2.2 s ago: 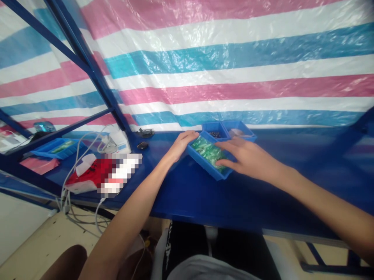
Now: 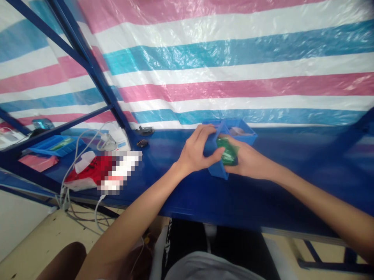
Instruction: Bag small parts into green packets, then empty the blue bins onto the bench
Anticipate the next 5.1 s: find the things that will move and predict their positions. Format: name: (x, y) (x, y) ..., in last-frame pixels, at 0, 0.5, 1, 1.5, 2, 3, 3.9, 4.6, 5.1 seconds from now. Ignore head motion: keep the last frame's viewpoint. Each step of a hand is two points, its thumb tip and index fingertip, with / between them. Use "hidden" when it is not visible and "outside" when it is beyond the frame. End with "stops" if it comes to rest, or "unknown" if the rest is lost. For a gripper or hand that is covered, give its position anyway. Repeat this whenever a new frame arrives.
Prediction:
blue plastic bin: hidden hidden hidden (218, 142) (200, 143) (197, 138) (192, 134) (189, 132) (189, 132)
bunch of green packets: (227, 152) (226, 151) (226, 148) (226, 149) (231, 143) (240, 154) (233, 161) stops
left hand: (225, 151)/(219, 133) (215, 143)/(212, 131) (215, 141)/(212, 128) (212, 137)/(211, 126) (199, 129)/(198, 123) (194, 126)/(194, 119) unknown
right hand: (221, 165)/(211, 140) (222, 165)/(216, 154) (218, 160)/(213, 146) (222, 148)/(217, 142) (228, 137)/(224, 129) (234, 151)/(229, 135) (240, 135)/(234, 134) (241, 137)/(236, 135) (239, 137)/(238, 135)

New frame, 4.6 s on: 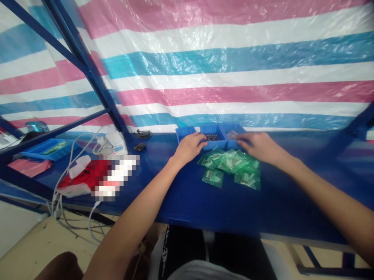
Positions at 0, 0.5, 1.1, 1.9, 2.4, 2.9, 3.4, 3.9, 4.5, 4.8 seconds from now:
left hand: (207, 143)/(207, 140) (208, 143)/(207, 140) (229, 167)/(226, 152) (220, 154)/(218, 149) (212, 154)/(210, 149) (217, 178)/(209, 159) (213, 141)/(213, 134) (207, 142)/(208, 142) stops
right hand: (239, 141)/(233, 139) (237, 142)/(236, 139) (233, 154)/(231, 146) (233, 143)/(233, 138) (230, 155)/(230, 151) (230, 173)/(223, 161) (240, 167)/(232, 155) (234, 149)/(230, 146) (237, 146)/(226, 141) (237, 145)/(226, 141)

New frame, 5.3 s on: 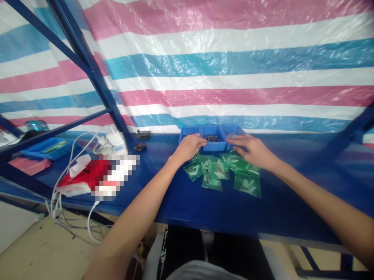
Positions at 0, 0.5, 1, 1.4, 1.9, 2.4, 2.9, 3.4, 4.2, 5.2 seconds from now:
blue plastic bin: (213, 139) (213, 139) (213, 139) (213, 139) (213, 132) (238, 135) (229, 140) (222, 144) (220, 143) (242, 121)
small dark metal parts: (212, 139) (212, 139) (212, 139) (212, 139) (212, 131) (234, 138) (228, 149) (220, 154) (219, 170) (219, 170)
left hand: (206, 143)/(208, 144) (205, 143)/(208, 144) (206, 143)/(207, 143) (207, 150)/(206, 143) (205, 141)/(205, 138) (225, 152)/(222, 140) (225, 178)/(211, 158) (227, 178)/(208, 157) (226, 177)/(208, 158) (227, 151)/(222, 123)
right hand: (236, 147)/(224, 142) (234, 147)/(225, 141) (234, 146)/(224, 142) (232, 146)/(224, 141) (234, 139)/(230, 138) (242, 132)/(242, 134) (234, 138)/(237, 128) (225, 150)/(230, 125) (227, 155)/(226, 127) (249, 127)/(255, 118)

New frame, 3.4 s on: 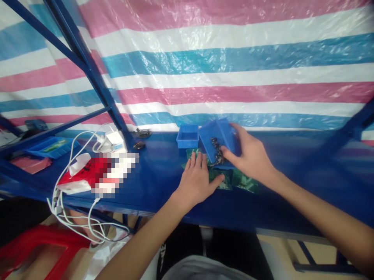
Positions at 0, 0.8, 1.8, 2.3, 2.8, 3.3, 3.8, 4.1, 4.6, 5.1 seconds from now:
blue plastic bin: (219, 142) (216, 140) (239, 119) (210, 134) stops
blue plastic bin: (232, 134) (232, 134) (232, 134) (232, 134) (232, 134) (232, 134) (232, 134) (232, 134) (235, 135) (225, 129)
small dark metal parts: (217, 152) (218, 167) stops
left hand: (225, 175)/(206, 155) (223, 174)/(206, 155) (225, 148)/(220, 121) (209, 145)/(206, 139) (202, 141)/(203, 139) (202, 139)/(206, 139) (203, 141)/(206, 140) (203, 140)/(206, 140) (206, 142)/(208, 136) (224, 131)/(216, 113)
right hand: (222, 147)/(228, 122) (225, 153)/(224, 124) (247, 124)/(253, 115) (236, 141)/(229, 138) (244, 134)/(243, 132) (244, 135)/(244, 133) (247, 137)/(243, 138) (246, 137)/(242, 138) (250, 136)/(246, 138) (245, 131)/(244, 133)

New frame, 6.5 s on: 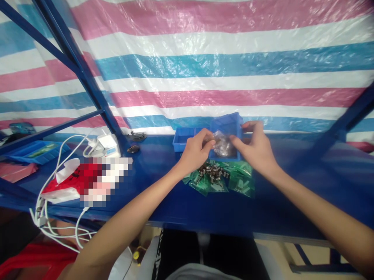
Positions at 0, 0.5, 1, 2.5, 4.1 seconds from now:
clear plastic packets: (223, 145) (226, 145) hidden hidden (209, 163)
left hand: (216, 141)/(215, 141) (200, 158)/(201, 153) (229, 159)/(227, 148) (218, 155)/(222, 154) (198, 144)/(201, 142)
right hand: (230, 136)/(243, 129) (232, 138)/(243, 124) (227, 143)/(237, 127) (227, 150)/(234, 125) unknown

